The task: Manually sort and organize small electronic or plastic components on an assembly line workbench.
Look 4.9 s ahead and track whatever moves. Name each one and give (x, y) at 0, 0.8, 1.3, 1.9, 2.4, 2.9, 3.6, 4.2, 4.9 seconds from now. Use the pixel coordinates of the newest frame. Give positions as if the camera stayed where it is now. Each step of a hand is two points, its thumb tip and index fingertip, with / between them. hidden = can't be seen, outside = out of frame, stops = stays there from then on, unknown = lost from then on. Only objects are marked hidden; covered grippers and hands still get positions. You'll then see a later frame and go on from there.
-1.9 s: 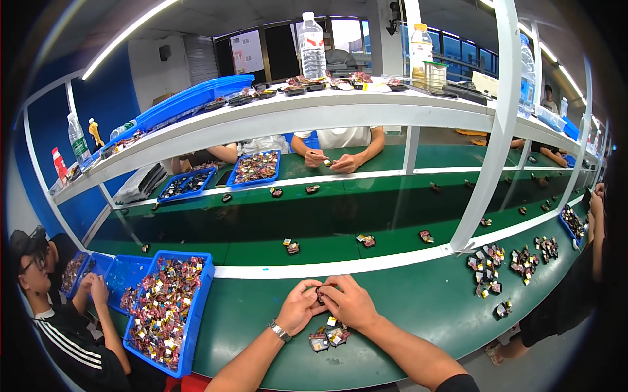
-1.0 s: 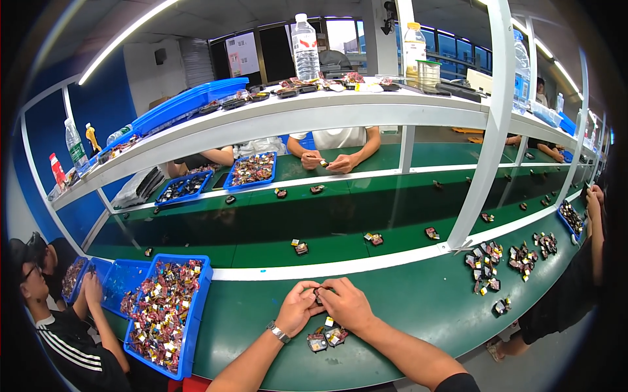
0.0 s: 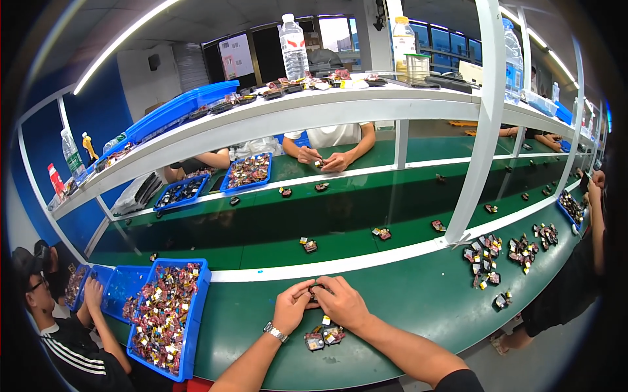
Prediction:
small black module with wires: (314, 292) (316, 291) (353, 240) (358, 242) stops
small black module with wires: (382, 233) (382, 233) (382, 233) (393, 234) (295, 300) (303, 288) (310, 290) stops
left hand: (309, 294)/(313, 282) (307, 294)/(311, 283) (307, 292)/(310, 282) (307, 283)/(311, 279) (315, 292)/(325, 292) (319, 292)/(325, 282) (323, 302)/(326, 285) (319, 298)/(326, 286) (318, 294)/(325, 286)
right hand: (319, 296)/(318, 291) (318, 297)/(318, 289) (365, 237)/(369, 232) (393, 239)/(401, 227) (332, 306)/(319, 287) (327, 294)/(327, 286) (330, 298)/(329, 294) (329, 302)/(328, 298) (326, 301)/(323, 295)

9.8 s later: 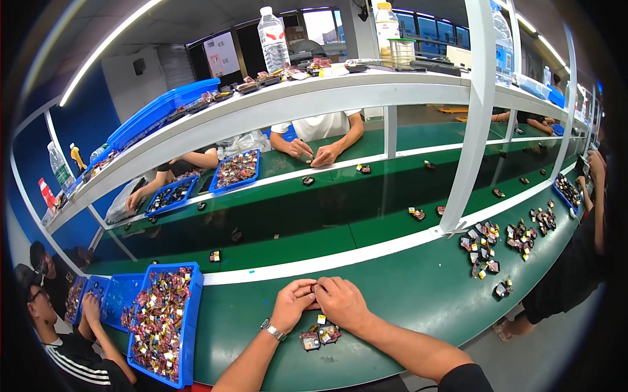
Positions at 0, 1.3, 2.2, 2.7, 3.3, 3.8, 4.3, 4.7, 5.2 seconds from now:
small black module with wires: (314, 291) (417, 225) stops
small black module with wires: (417, 214) hidden (293, 294) (301, 289) (309, 295) (310, 291) (310, 289) stops
left hand: (313, 294)/(315, 283) (310, 290)/(313, 280) (302, 283)/(312, 278) (309, 289)/(312, 278) (310, 292)/(314, 280) (305, 290)/(312, 280) stops
right hand: (320, 296)/(320, 290) (424, 213)/(435, 199) (317, 298)/(304, 273) (320, 295)/(315, 288) (317, 299)/(316, 294) (313, 296)/(312, 291) (313, 295)/(309, 289) (314, 296)/(310, 290) (315, 291)/(312, 286)

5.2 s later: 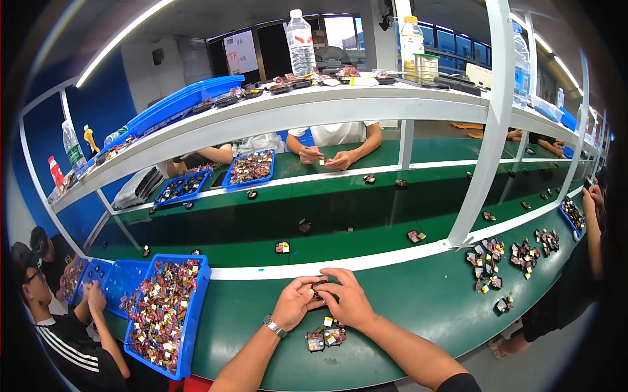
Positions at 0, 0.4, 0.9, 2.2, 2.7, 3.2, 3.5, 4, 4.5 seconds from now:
small black module with wires: (320, 288) (317, 293) (318, 292) (359, 243) (382, 234) stops
small black module with wires: (305, 225) (305, 225) (305, 225) (305, 225) (321, 218) (273, 299) (292, 328) (319, 311) (313, 313)
left hand: (312, 289)/(318, 281) (311, 290)/(318, 281) (313, 291)/(318, 282) (310, 287)/(312, 274) (315, 290)/(315, 282) (300, 277)/(310, 276) (314, 287)/(325, 288) (318, 292)/(323, 282) (320, 296)/(324, 282)
right hand: (323, 294)/(320, 289) (323, 295)/(322, 291) (324, 297)/(321, 290) (354, 245)/(357, 237) (336, 232)/(348, 211) (332, 286)/(339, 253) (334, 305)/(331, 270) (336, 284)/(334, 278) (331, 297)/(326, 289)

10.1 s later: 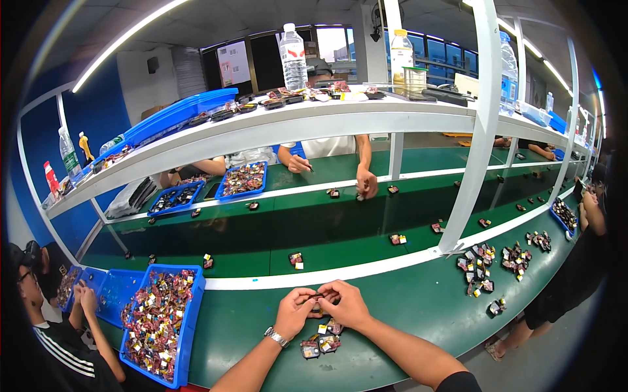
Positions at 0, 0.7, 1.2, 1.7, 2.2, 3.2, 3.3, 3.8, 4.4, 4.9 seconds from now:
small black module with wires: (317, 299) (356, 252) (377, 248) stops
small black module with wires: (296, 261) (296, 261) (296, 261) (304, 260) (308, 282) (306, 303) (308, 305) (312, 302) stops
right hand: (322, 298)/(323, 291) (361, 246)/(364, 241) (338, 257)/(330, 248) (323, 252)/(320, 247) (345, 273)/(345, 268) (322, 306)/(311, 299) (322, 307)/(311, 299) (329, 303)/(318, 298) (324, 306)/(324, 301) (323, 307)/(321, 302)

